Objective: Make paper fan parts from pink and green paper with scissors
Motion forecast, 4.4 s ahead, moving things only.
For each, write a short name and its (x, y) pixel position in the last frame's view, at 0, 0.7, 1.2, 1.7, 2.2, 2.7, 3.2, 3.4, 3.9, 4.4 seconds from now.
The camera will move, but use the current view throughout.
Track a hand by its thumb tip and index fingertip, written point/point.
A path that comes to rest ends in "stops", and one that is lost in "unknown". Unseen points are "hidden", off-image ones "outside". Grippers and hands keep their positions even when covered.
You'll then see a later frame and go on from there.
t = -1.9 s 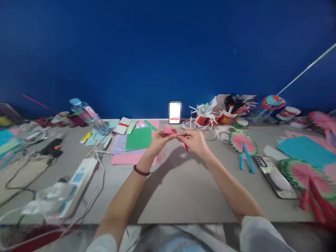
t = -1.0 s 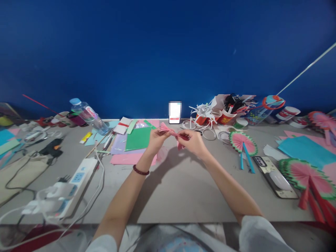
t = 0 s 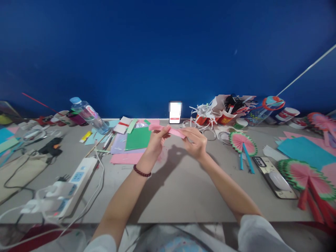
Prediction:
left hand: (170, 126)/(168, 129) (174, 129)/(171, 132) (173, 129)/(170, 132) (179, 134)/(177, 133) (171, 129)/(171, 130) (174, 133)/(174, 131) (175, 132)/(175, 133) (175, 132)/(175, 132) (171, 127)/(171, 125) (177, 131)/(176, 139)
right hand: (182, 135)/(175, 131) (176, 137)/(173, 133) (176, 136)/(176, 136) (178, 133)/(178, 136) (177, 135)/(175, 131) (180, 134)/(178, 133) (177, 135)/(176, 133) (178, 135)/(177, 133) (182, 132)/(176, 130) (179, 138)/(177, 135)

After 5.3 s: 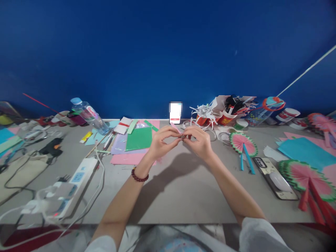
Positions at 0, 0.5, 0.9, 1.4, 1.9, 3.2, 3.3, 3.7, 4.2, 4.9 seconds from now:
pleated pink paper strip with green ends: (181, 136) (178, 134) (177, 139) (182, 135) (182, 133) (178, 138) (177, 138) (175, 140) (175, 142) (174, 143)
left hand: (182, 139)/(183, 137) (182, 139)/(181, 127) (183, 139)/(180, 141) (181, 140)/(179, 143) (179, 140)/(177, 140) (176, 139)/(177, 140) (175, 138)/(176, 139) (170, 140)/(171, 142) (173, 152)/(175, 146) (174, 154)/(173, 144)
right hand: (181, 137)/(181, 138) (181, 136)/(184, 140) (183, 132)/(186, 130) (190, 125)/(192, 128) (192, 123)/(195, 125) (180, 139)/(179, 139) (181, 137)/(180, 138) (180, 139)/(179, 140) (182, 146)/(178, 141) (181, 150)/(178, 141)

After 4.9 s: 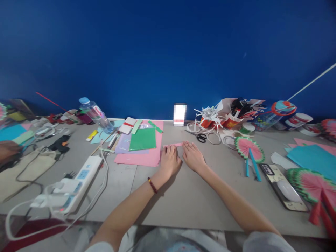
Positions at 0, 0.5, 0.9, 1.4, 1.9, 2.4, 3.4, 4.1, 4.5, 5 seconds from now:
pleated pink paper strip with green ends: (177, 145) (178, 145) (178, 145) (178, 146) (179, 149) (182, 152) (185, 155) stops
left hand: (177, 156)/(177, 146) (177, 157)/(176, 147) (177, 157)/(176, 147) (176, 151)/(176, 144) (177, 154)/(182, 152) (176, 156)/(180, 156) (189, 154)/(189, 155) (194, 154)/(194, 156) stops
right hand: (184, 152)/(182, 143) (185, 152)/(183, 143) (186, 152)/(184, 144) (184, 153)/(184, 153) (187, 148)/(181, 145) (188, 149)/(187, 151) (195, 154)/(193, 156) stops

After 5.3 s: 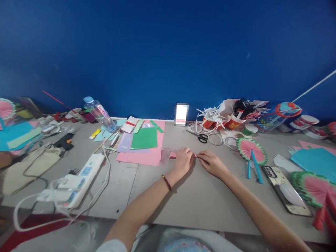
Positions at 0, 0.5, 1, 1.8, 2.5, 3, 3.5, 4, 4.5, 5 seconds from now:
left hand: (193, 155)/(193, 157) (192, 157)/(192, 159) (190, 155)/(191, 158) (184, 154)/(186, 155) (183, 155)/(185, 157) (182, 155)/(185, 157) (182, 158)/(183, 158) (181, 159)/(183, 159) (179, 157)/(183, 158) (174, 155)/(179, 153)
right hand: (200, 158)/(195, 157) (202, 161)/(195, 157) (198, 161)/(192, 156) (198, 162)/(192, 156) stops

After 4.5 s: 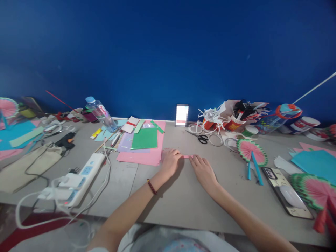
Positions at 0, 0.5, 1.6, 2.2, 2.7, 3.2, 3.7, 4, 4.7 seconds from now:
left hand: (179, 157)/(183, 158) (174, 155)/(179, 153) (177, 160)/(180, 161) (180, 155)/(181, 157) (181, 156)/(183, 158) (178, 156)/(180, 158) (172, 156)/(176, 157) stops
right hand: (197, 165)/(189, 157) (197, 165)/(190, 158) (197, 164)/(190, 157) (188, 157)/(188, 158) (189, 157)/(188, 159) (190, 165)/(186, 158) (190, 166)/(184, 158) (189, 166)/(183, 157) (187, 165)/(178, 157)

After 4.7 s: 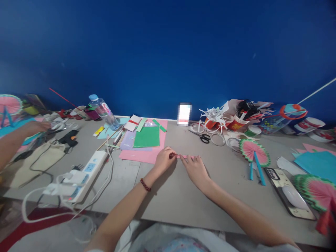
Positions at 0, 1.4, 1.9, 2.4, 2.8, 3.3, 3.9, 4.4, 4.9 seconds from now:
pleated pink paper strip with green ends: (185, 157) (185, 157) (185, 157) (185, 157) (182, 156) (179, 153) (178, 157) (183, 159) (184, 159)
left hand: (175, 155)/(176, 157) (176, 154)/(177, 156) (172, 155)/(176, 151) (172, 155)/(174, 158) (176, 155)/(177, 157) (181, 157)/(178, 147) (179, 157)/(180, 159) (184, 161)/(186, 156) (183, 159)/(185, 157)
right hand: (189, 164)/(181, 156) (189, 167)/(180, 156) (190, 167)/(180, 157) (187, 165)/(181, 156) (182, 157)/(186, 159) (182, 152)/(180, 154) (181, 155)/(179, 158) (180, 159)/(175, 160) (181, 157)/(175, 159)

